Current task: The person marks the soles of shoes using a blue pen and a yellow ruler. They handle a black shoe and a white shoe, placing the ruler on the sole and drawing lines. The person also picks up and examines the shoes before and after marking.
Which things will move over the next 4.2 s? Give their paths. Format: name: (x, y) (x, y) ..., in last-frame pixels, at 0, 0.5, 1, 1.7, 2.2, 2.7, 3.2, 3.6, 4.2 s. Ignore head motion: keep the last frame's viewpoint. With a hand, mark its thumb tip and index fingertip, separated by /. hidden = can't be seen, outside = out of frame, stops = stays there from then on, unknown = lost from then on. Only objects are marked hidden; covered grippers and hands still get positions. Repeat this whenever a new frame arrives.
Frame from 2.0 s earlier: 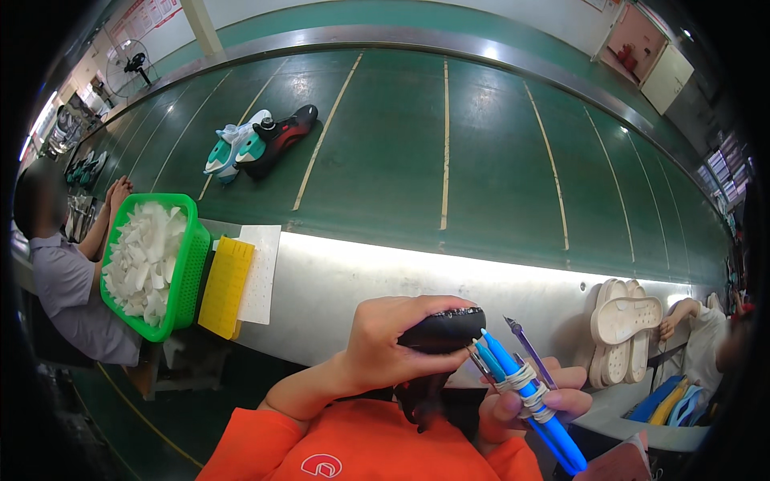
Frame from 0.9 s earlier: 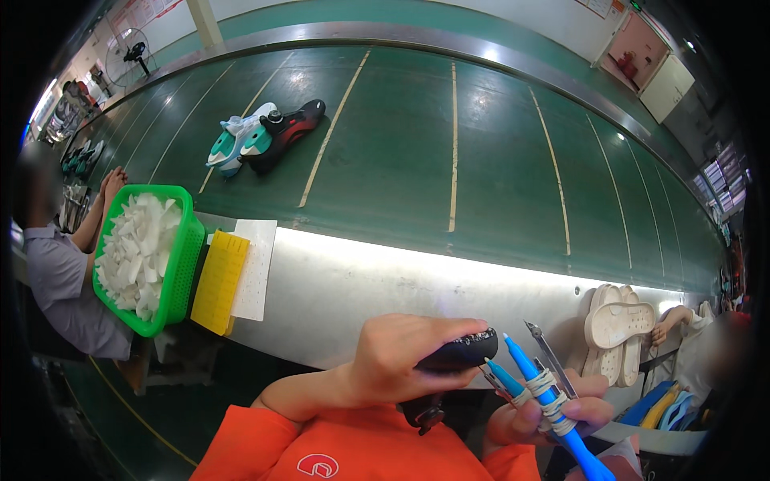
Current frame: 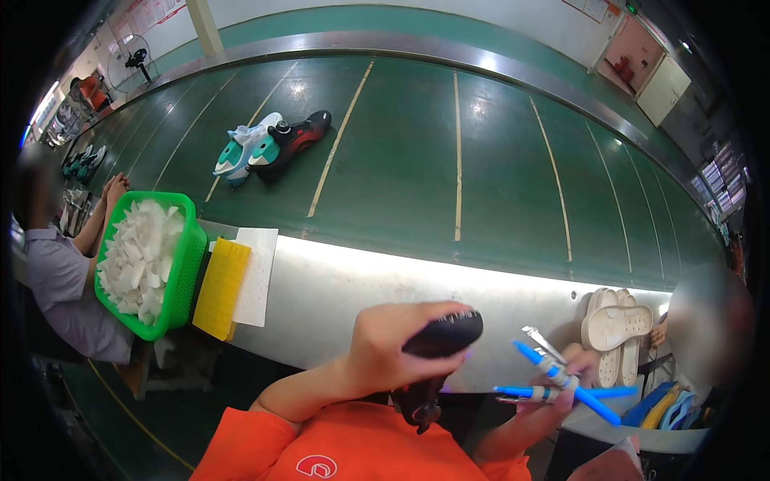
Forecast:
black and red shoe on a teal last: (431, 358) (403, 337) (397, 342) (409, 416) (381, 406) (381, 400) (386, 399) (398, 393) (427, 335)
bunch of blue pens banded to metal dividers: (558, 378) (517, 380) (524, 386) (531, 437) (514, 440) (513, 443) (512, 460) (531, 454) (531, 358)
left hand: (459, 344)/(461, 303) (404, 305)/(378, 261) (393, 395)/(413, 398) (440, 429)/(464, 367) (433, 428)/(455, 364) (432, 426)/(456, 364) (442, 424)/(465, 355) (452, 420)/(477, 345) (406, 410)/(432, 419)
right hand: (578, 388)/(565, 371) (544, 362)/(520, 374) (549, 365)/(523, 376) (552, 444)/(526, 430) (531, 453)/(510, 432) (529, 458)/(508, 433) outside/(492, 450) outside/(529, 452) (549, 342)/(536, 350)

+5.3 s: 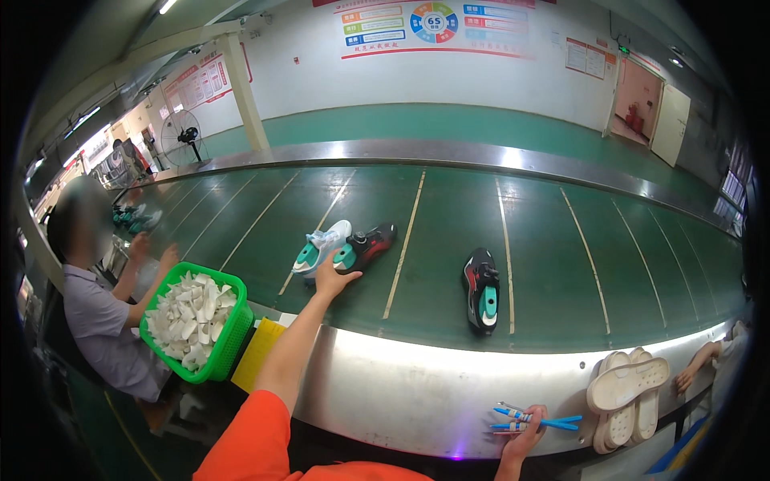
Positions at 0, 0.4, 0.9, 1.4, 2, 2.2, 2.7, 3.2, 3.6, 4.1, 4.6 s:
black and red shoe on a teal last: (361, 250) (379, 286) (397, 360) (394, 364) (397, 362) (404, 369) (396, 417) (396, 418) (399, 418) (401, 418) (405, 422)
bunch of blue pens banded to metal dividers: (525, 420) (529, 417) (526, 418) (528, 415) (529, 412) (536, 422) (493, 451) (473, 440) (478, 443) (483, 448) (476, 447)
left hand: (358, 271)/(336, 249) (365, 313)/(347, 287) (392, 403)/(370, 361) (412, 364)/(412, 348) (411, 309)/(407, 314) (432, 332)/(425, 314) (444, 412)/(445, 380) (446, 421)/(448, 385) (446, 422)/(448, 385) (447, 425)/(451, 390) (448, 430)/(451, 395)
right hand: (541, 407)/(529, 416) (544, 406)/(530, 411) (542, 409)/(530, 411) (543, 404)/(531, 410) (524, 403)/(530, 404) (529, 414)/(541, 411) (476, 450)/(513, 455) (447, 445)/(489, 450) (454, 447)/(494, 452) (462, 452)/(503, 456) (453, 451)/(488, 464)

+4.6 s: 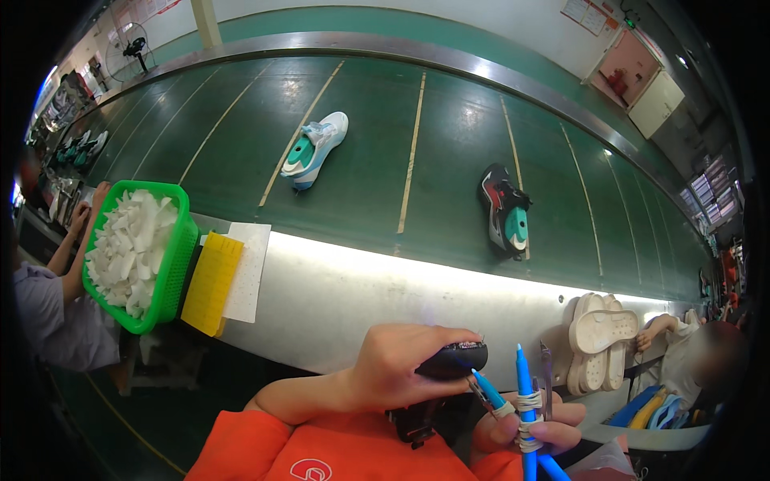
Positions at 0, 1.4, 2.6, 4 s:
black and red shoe on a teal last: (438, 382) (419, 346) (430, 379) (427, 381)
bunch of blue pens banded to metal dividers: (522, 406) (545, 397) (537, 413) (523, 440)
left hand: (467, 377)/(476, 336) (455, 309)/(445, 272) (428, 423)/(455, 370) (435, 422)/(467, 368)
right hand: (494, 411)/(539, 427) (564, 395)/(557, 388) (576, 408)/(534, 401) (536, 458)/(513, 434)

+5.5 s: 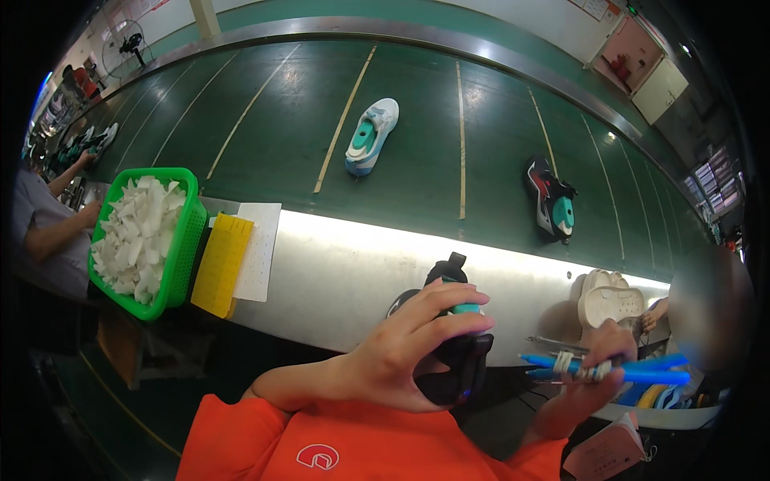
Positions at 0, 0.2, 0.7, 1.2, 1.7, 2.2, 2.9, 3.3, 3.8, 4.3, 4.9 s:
black and red shoe on a teal last: (450, 339) (451, 335) (445, 313) (539, 215) (557, 208) stops
white and light blue shoe on a teal last: (372, 136) (372, 136) (372, 136) (372, 136) (394, 135) (412, 227) (421, 272) (419, 275) (412, 274) (448, 349) (412, 301)
bunch of blue pens banded to metal dividers: (582, 367) (557, 349) (531, 348) (533, 336) (533, 332) (531, 332) (530, 328) (535, 330) (535, 323) (552, 334) (526, 348)
left hand: (462, 383)/(486, 323) (459, 388)/(484, 333) (407, 381)/(426, 408) (512, 282)/(542, 255) (388, 165)/(355, 134) (396, 261)/(375, 215) (429, 276)/(439, 264) (428, 267)/(436, 266) (433, 217)/(419, 211) (474, 339)/(481, 299) (410, 244)/(390, 215)
right hand: (611, 379)/(583, 362) (575, 342)/(552, 344) (539, 335)/(528, 344) (548, 327)/(536, 334) (548, 322)/(536, 329) (546, 323)/(535, 328) (550, 322)/(538, 323) (554, 320)/(542, 323) (538, 313)/(540, 316) (551, 326)/(561, 326) (517, 339)/(530, 335)

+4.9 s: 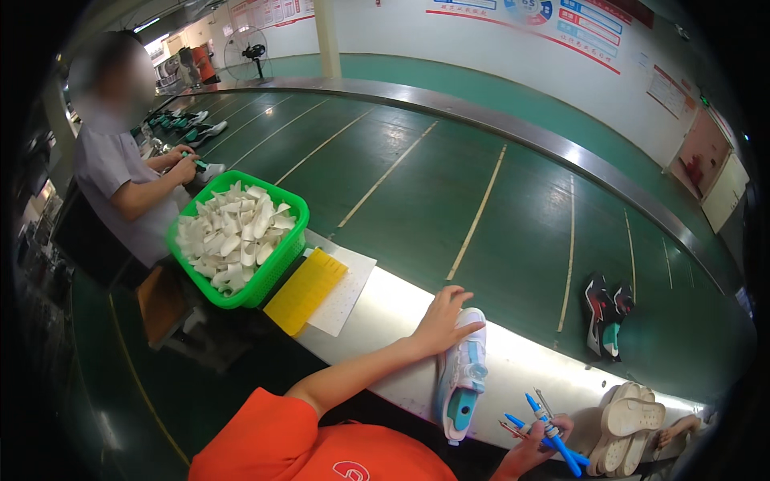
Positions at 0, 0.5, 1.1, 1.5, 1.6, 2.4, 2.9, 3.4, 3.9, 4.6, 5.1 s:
white and light blue shoe on a teal last: (462, 370) (457, 350) stops
yellow ruler card: (303, 291) (303, 283) (369, 325) (421, 411) (421, 414) (423, 408) (422, 404) (415, 411) (415, 411) (409, 388) (406, 395)
bunch of blue pens banded to metal dividers: (544, 430) (541, 415) (542, 425) (532, 451) (524, 450) (483, 438) (480, 434) (474, 434) (480, 430) (482, 450) (461, 450)
left hand: (474, 324)/(464, 295) (312, 308)/(304, 281) (360, 312)/(347, 330) (435, 397)/(402, 397) (436, 401)/(404, 401) (442, 397)/(433, 395) (443, 399)/(437, 393) (424, 410)/(449, 398) (454, 386)/(492, 397) (431, 377)/(442, 388) (434, 376)/(443, 391)
right hand: (539, 421)/(551, 421) (544, 408)/(549, 403) (548, 424)/(554, 416) (534, 455)/(550, 441) (524, 453)/(544, 440) (464, 446)/(498, 444) (463, 441)/(497, 442) (456, 440)/(491, 444) (464, 438)/(497, 438) (503, 451)/(490, 445) (472, 449)/(467, 449)

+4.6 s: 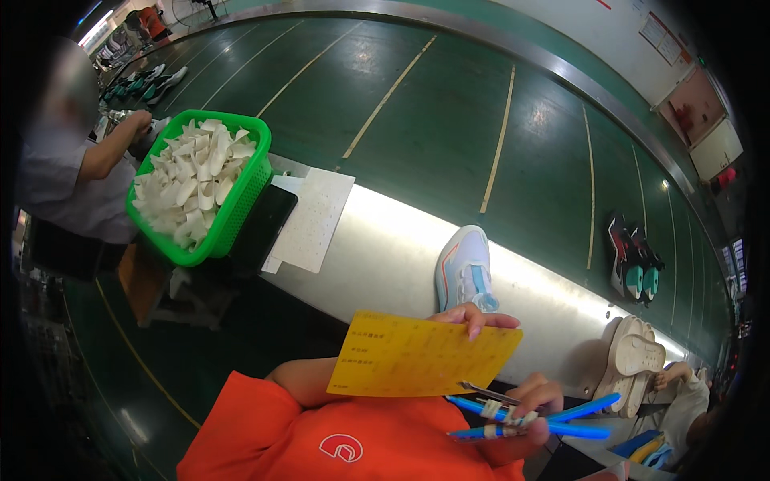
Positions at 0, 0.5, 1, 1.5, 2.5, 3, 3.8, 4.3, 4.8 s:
white and light blue shoe on a teal last: (467, 280) (467, 280) (467, 280) (467, 280) (467, 280) (466, 304) (507, 354) (505, 351) (503, 348)
yellow ruler card: (423, 356) (422, 369) (422, 369) (270, 235) (291, 237) stops
bunch of blue pens banded to metal dividers: (514, 418) (490, 421) (480, 426) (528, 383) (514, 379) (547, 373) (565, 413) (550, 400) (559, 399)
left hand: (444, 328)/(459, 342) (448, 327)/(461, 346) (451, 329)/(468, 346) (251, 223)/(253, 222) (273, 215)/(300, 200) (481, 253)/(465, 230) (524, 353)/(551, 316) unknown
right hand: (541, 422)/(521, 410) (505, 422)/(495, 417) (479, 441)/(483, 426) (551, 372)/(535, 372) (532, 368)/(518, 368) (531, 371)/(556, 361) (542, 416)/(572, 435) (524, 398)/(552, 422) (537, 412)/(563, 422)

